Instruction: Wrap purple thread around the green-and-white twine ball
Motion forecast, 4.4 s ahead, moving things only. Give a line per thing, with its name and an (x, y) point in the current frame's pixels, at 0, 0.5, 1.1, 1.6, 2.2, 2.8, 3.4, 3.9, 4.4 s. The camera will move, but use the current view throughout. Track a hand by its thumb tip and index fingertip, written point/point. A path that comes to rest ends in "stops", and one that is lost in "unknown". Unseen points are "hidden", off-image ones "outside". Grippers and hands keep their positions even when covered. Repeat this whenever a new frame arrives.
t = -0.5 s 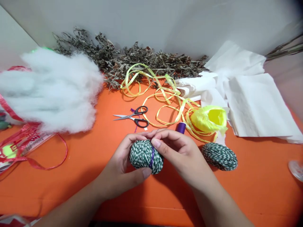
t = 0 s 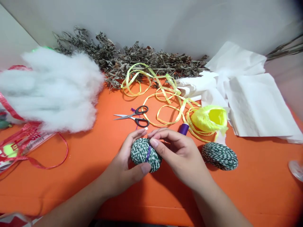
left hand: (152, 162)/(145, 132) (156, 163)/(149, 139) (156, 162)/(148, 139) (155, 164)/(146, 139) (153, 165)/(147, 139) (153, 168)/(147, 140) (148, 169)/(149, 140) stops

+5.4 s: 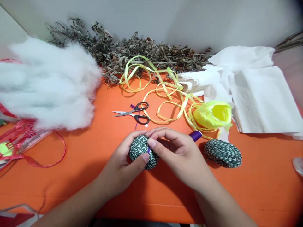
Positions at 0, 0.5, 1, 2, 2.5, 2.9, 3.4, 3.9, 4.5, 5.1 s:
green-and-white twine ball with purple band: (144, 152) (145, 153) (146, 153) (147, 154) (147, 153) (146, 153) (145, 145) (145, 147) (145, 149) (145, 151)
left hand: (148, 151)/(147, 135) (150, 155)/(149, 136) (150, 157)/(149, 137) (153, 159)/(150, 137) (151, 160)/(151, 137) (151, 160)/(149, 136) (147, 152)/(146, 129) (145, 155)/(147, 131) (149, 154)/(149, 134) (150, 156)/(149, 137)
right hand: (147, 141)/(148, 143) (149, 139)/(151, 141) (149, 140)/(152, 141) (152, 137)/(154, 139) (150, 137)/(153, 139) (151, 136)/(152, 138) (153, 132)/(153, 133) (153, 132)/(153, 134) stops

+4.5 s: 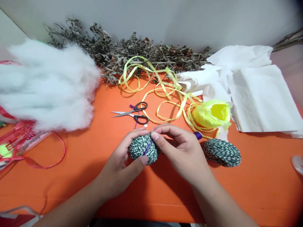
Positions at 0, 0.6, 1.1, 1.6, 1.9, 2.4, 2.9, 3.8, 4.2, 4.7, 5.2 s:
left hand: (148, 154)/(148, 134) (149, 156)/(148, 137) (148, 156)/(147, 137) (147, 158)/(146, 139) (147, 161)/(147, 141) (145, 161)/(145, 138) (144, 157)/(144, 133) (143, 148)/(144, 134) (143, 148)/(143, 135) (143, 147)/(144, 135) (146, 147)/(143, 136)

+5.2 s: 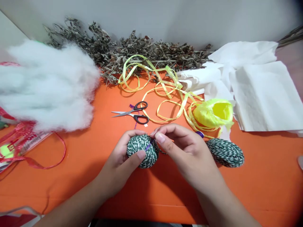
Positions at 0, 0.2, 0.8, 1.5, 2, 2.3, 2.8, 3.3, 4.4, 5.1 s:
left hand: (145, 147)/(143, 136) (147, 148)/(143, 136) (147, 151)/(144, 137) (145, 151)/(143, 136) (145, 152)/(143, 136) (145, 152)/(143, 136) (144, 152)/(143, 136) (144, 153)/(143, 137) (141, 150)/(142, 127) (146, 149)/(143, 127)
right hand: (154, 135)/(156, 137) (153, 136)/(157, 137) (154, 133)/(156, 136) (155, 131)/(157, 135) (153, 133)/(155, 135) (153, 131)/(154, 135) (153, 131)/(154, 135) (152, 132)/(154, 136) (152, 136)/(152, 138) (151, 141)/(150, 142)

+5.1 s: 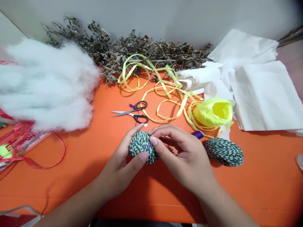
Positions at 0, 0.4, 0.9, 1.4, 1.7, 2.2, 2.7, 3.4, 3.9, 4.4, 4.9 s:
green-and-white twine ball with purple band: (144, 148) (143, 149) (143, 150) (144, 151) (144, 151) (145, 152) (145, 151) (143, 154) stops
purple thread spool: (197, 135) (197, 135) (197, 135) (197, 135) (197, 135) (197, 135) (201, 138) (199, 141) stops
left hand: (146, 148)/(143, 127) (147, 149)/(145, 134) (149, 151)/(145, 134) (150, 155)/(147, 135) (150, 156)/(147, 136) (149, 157)/(147, 136) (149, 158)/(147, 136) (147, 155)/(143, 142) (148, 159)/(144, 143) (148, 163)/(145, 145) (148, 163)/(146, 145)

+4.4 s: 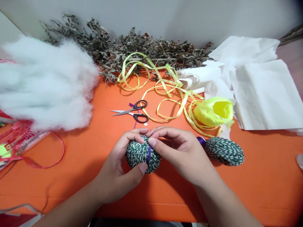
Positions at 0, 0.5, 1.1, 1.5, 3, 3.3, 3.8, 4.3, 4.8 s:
left hand: (148, 163)/(145, 145) (148, 162)/(146, 144) (146, 163)/(144, 144) (145, 163)/(144, 144) (147, 150)/(144, 132) (149, 155)/(146, 134) (149, 159)/(146, 134) stops

